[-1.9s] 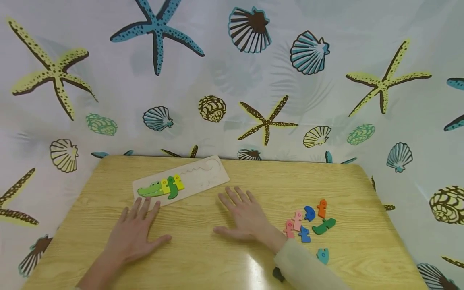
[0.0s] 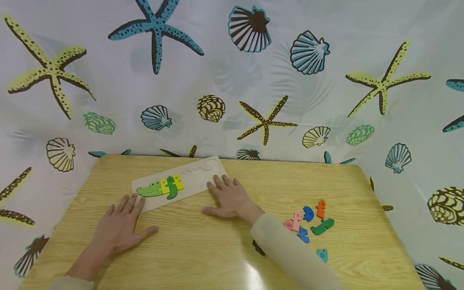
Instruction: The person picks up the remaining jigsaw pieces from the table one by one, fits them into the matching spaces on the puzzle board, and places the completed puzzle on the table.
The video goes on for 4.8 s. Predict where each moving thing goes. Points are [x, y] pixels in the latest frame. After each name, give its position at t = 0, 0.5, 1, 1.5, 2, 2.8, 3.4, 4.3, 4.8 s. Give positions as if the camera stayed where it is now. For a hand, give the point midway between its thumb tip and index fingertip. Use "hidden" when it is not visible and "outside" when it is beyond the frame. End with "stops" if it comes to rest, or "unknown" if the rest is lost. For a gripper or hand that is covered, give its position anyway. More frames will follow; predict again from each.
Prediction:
wooden crocodile puzzle board: [181, 185] [184, 186] [187, 187] [191, 189] [195, 190] [205, 196] [213, 201] [220, 207] [223, 211]

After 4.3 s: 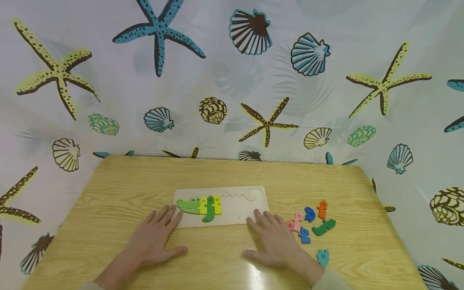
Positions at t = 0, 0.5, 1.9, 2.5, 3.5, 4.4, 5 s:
wooden crocodile puzzle board: [221, 207] [224, 212] [231, 220] stops
left hand: [178, 220] [180, 224] [185, 231] [183, 222] [183, 210] [183, 210] unknown
right hand: [231, 225] [234, 232] [242, 244] [248, 242] [276, 220] [295, 209] [300, 202]

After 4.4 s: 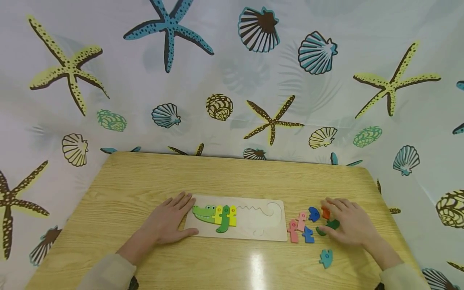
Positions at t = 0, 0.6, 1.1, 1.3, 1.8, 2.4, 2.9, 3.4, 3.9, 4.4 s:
orange jigsaw piece: [326, 212] [326, 212] [326, 212] [326, 212] [327, 208] [327, 208] [327, 207] [324, 204] [318, 202] [308, 204]
right hand: [299, 207] [304, 200] [305, 199] [305, 199] [304, 200] [304, 200] [303, 200] [302, 197] [296, 195] [288, 197]

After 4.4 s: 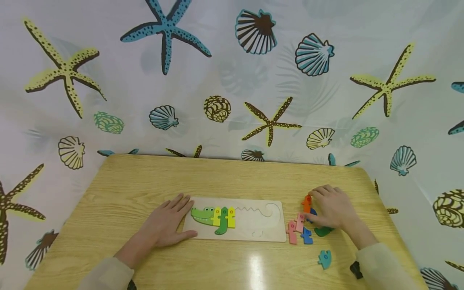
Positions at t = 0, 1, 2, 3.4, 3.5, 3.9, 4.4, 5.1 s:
orange jigsaw piece: [307, 205] [287, 209] [268, 213] [247, 218] [246, 218] [243, 217] [241, 217] [238, 216]
right hand: [286, 198] [269, 201] [252, 206] [233, 210] [232, 210] [230, 209] [228, 209] [225, 209]

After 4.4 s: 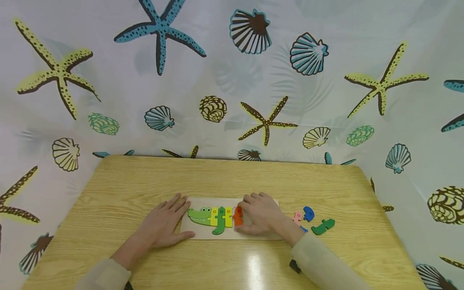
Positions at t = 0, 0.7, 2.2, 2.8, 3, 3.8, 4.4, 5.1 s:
right hand: [225, 210] [223, 209] [221, 210] [224, 208] [224, 208] [238, 207] [247, 206] [259, 208]

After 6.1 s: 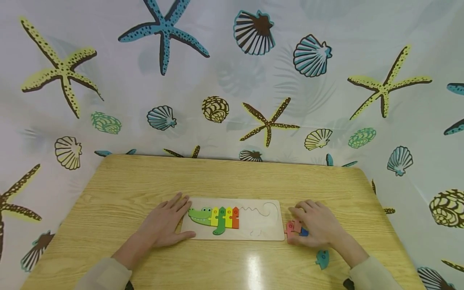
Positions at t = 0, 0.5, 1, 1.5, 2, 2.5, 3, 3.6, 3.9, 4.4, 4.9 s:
light pink jigsaw piece: [298, 223] [298, 223] [298, 222] [298, 222] [297, 220] [296, 219] [297, 218] [294, 217] [291, 217] [283, 219] [275, 220]
right hand: [271, 215] [277, 211] [278, 212] [279, 213] [277, 212] [277, 212] [277, 210] [275, 208] [273, 209] [265, 210] [259, 210]

